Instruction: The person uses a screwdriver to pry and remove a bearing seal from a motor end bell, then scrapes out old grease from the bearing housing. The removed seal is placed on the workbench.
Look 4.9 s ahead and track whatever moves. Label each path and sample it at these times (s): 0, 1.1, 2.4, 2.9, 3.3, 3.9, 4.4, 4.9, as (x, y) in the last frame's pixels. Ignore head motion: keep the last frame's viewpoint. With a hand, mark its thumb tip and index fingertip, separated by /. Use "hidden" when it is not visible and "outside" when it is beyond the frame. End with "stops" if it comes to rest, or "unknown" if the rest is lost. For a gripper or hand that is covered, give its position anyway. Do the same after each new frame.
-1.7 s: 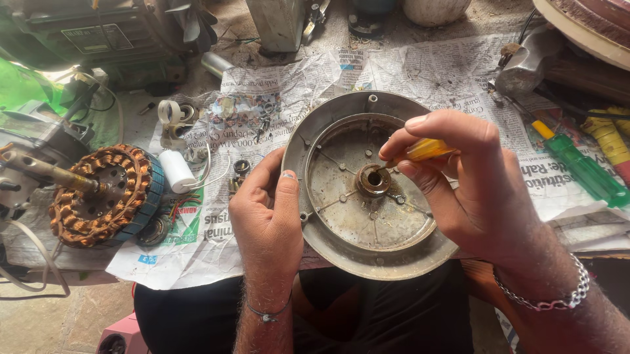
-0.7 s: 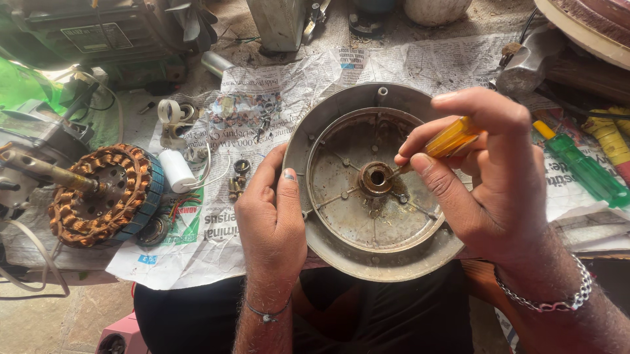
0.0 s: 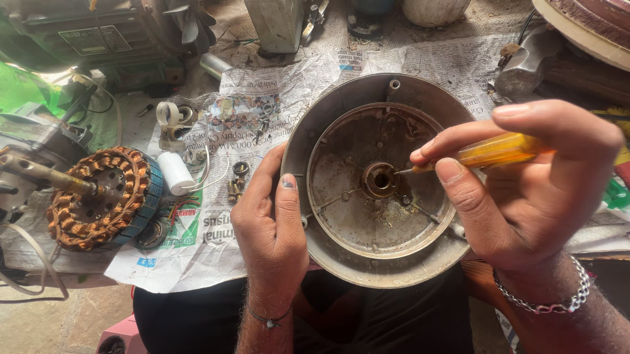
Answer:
grey metal motor end bell: (380, 181) (386, 171) (413, 163) (416, 159) (421, 158) (425, 156) (430, 151) (446, 136)
yellow tester screwdriver: (474, 155) (443, 140) (492, 95) (531, 60) (569, 38) (605, 21) outside outside
left hand: (288, 178)/(288, 146) (299, 165)/(299, 137) (311, 151)/(312, 120) (311, 149)/(309, 117) (312, 146)/(310, 114) (311, 145)/(312, 112) (312, 134)/(310, 100) (310, 123)/(308, 87)
right hand: (449, 157)/(520, 115) (409, 161)/(436, 101) (436, 133)/(449, 46) (468, 116)/(507, 22) (477, 96)/outside (494, 87)/outside (494, 89)/outside (525, 99)/outside

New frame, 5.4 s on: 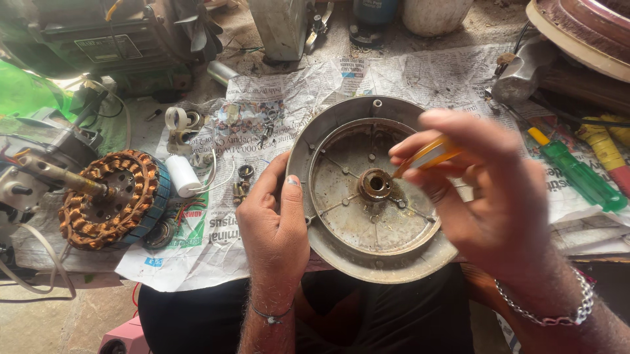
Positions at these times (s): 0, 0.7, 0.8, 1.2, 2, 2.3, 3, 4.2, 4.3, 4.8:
grey metal motor end bell: (376, 188) (375, 184) (370, 183) (361, 186) (353, 196) (355, 192) (345, 160) (278, 118) stops
yellow tester screwdriver: (423, 157) (498, 118) (499, 112) (489, 117) (463, 144) (467, 170) (467, 170) hidden hidden hidden
maroon motor housing with silver ring: (591, 29) (591, 29) (591, 29) (591, 29) (591, 29) (591, 29) (573, 46) (461, 160) (437, 192) (411, 211)
left hand: (292, 179)/(294, 152) (287, 180)/(286, 150) (280, 183)/(280, 153) (274, 185)/(274, 155) (304, 198)/(274, 154) (374, 296)/(368, 239) (335, 221)/(350, 196) (252, 170)/(272, 153) (253, 171)/(272, 153) (256, 193)/(270, 142)
right hand: (417, 166)/(434, 114) (483, 123)/(530, 94) (490, 120)/(533, 86) (486, 117)/(512, 109) (462, 150)/(478, 137) (510, 132)/(541, 105) (562, 86)/(582, 69) (506, 227)/(496, 189) (485, 255)/(479, 221) (454, 267)/(446, 243)

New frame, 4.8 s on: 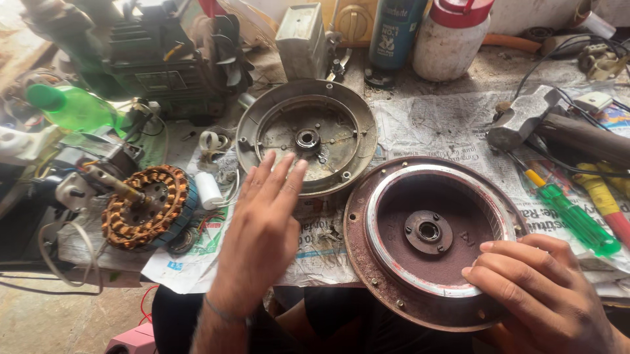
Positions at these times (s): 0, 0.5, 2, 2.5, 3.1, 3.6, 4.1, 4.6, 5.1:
wooden-handled hammer: (563, 131) (563, 131) (563, 131) (598, 139) outside outside stops
red and yellow handled pliers: (600, 182) (600, 182) (600, 182) (600, 182) (600, 182) (602, 190) outside stops
dark brown sandpaper strip: hidden hidden hidden hidden (538, 134) (543, 129) (578, 129) stops
left hand: (283, 208)/(301, 160) (421, 307)/(419, 277) (423, 300)/(381, 221) (414, 296)/(376, 238) (413, 295)/(375, 240) (417, 297)/(377, 239) (421, 309)/(395, 258) (425, 319)/(405, 280) (395, 224)/(356, 187)
right hand: (479, 300)/(470, 274) (461, 319)/(460, 283) (500, 196)/(501, 152) (581, 169)/(614, 154) outside (557, 154)/(574, 120) (514, 270)/(490, 218) (490, 301)/(476, 278) (476, 307)/(473, 279)

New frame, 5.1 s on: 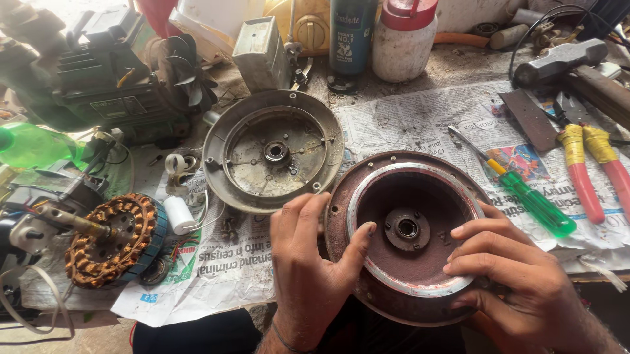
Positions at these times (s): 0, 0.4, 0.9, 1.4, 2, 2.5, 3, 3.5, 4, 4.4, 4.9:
green-handled screwdriver: (521, 190) (521, 190) (554, 162) (490, 142) (457, 148) (452, 157) (454, 152) (452, 165) (452, 163) (454, 158) (452, 158)
left hand: (370, 228)/(329, 195) (358, 237)/(339, 206) (359, 243)/(345, 212) (432, 278)/(414, 170) (412, 259)/(405, 172) (410, 259)/(401, 173) (406, 254)/(403, 171) (398, 255)/(378, 157) (391, 261)/(390, 163) (391, 261)/(391, 164) (391, 259)/(396, 162)
right hand: (459, 300)/(452, 273) (478, 244)/(473, 234) (552, 182)/(577, 163) (492, 160)/(528, 82) (450, 165)/(468, 96) (446, 172)/(462, 100) (429, 157)/(438, 97) (470, 116)/(458, 163) (479, 103)/(446, 138) (478, 112)/(443, 148) (460, 106)/(451, 151)

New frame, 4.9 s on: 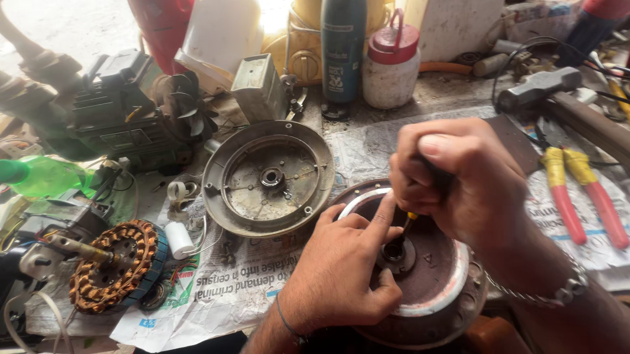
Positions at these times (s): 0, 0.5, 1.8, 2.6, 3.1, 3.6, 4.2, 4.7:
maroon motor housing with silver ring: (398, 259) (396, 260) (391, 275) (395, 272) (396, 264) stops
green-handled screwdriver: (425, 189) (416, 188) (402, 183) (404, 184) (429, 177) (427, 177) (437, 172) (424, 180)
left hand: (382, 282)/(385, 187) (385, 283)/(383, 190) (391, 245)/(388, 224) (376, 254)/(390, 224) (377, 257)/(388, 191) (378, 259)/(391, 193) (379, 260)/(390, 192) (378, 258)/(390, 197)
right hand: (433, 140)/(429, 180) (412, 131)/(402, 170) (389, 190)/(367, 137) (395, 211)/(389, 143) (410, 199)/(420, 130) (402, 196)/(418, 117) (415, 195)/(424, 119) (404, 201)/(426, 125)

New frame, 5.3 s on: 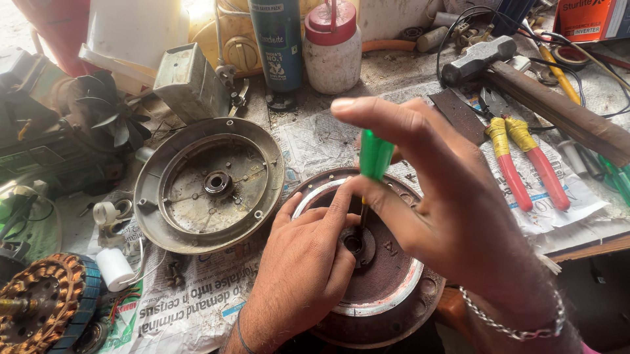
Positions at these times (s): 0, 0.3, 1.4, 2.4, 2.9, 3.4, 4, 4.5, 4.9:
green-handled screwdriver: (373, 163) (379, 158) (375, 159) (386, 158) (354, 189) (342, 183) (315, 182) (326, 185) (314, 204)
left hand: (341, 252)/(342, 183) (342, 253)/(341, 181) (348, 251)/(346, 182) (322, 229)/(307, 165) (303, 222)/(290, 162) (316, 237)/(333, 231) (320, 240)/(327, 244) (318, 242)/(329, 242) (319, 243)/(331, 240)
right hand: (349, 190)/(350, 102) (360, 183)/(360, 99) (360, 190)/(359, 106) (367, 186)/(381, 116) (335, 221)/(341, 136) (331, 207)/(322, 135) (298, 196)/(288, 134) (313, 201)/(304, 141) (307, 165)/(291, 173)

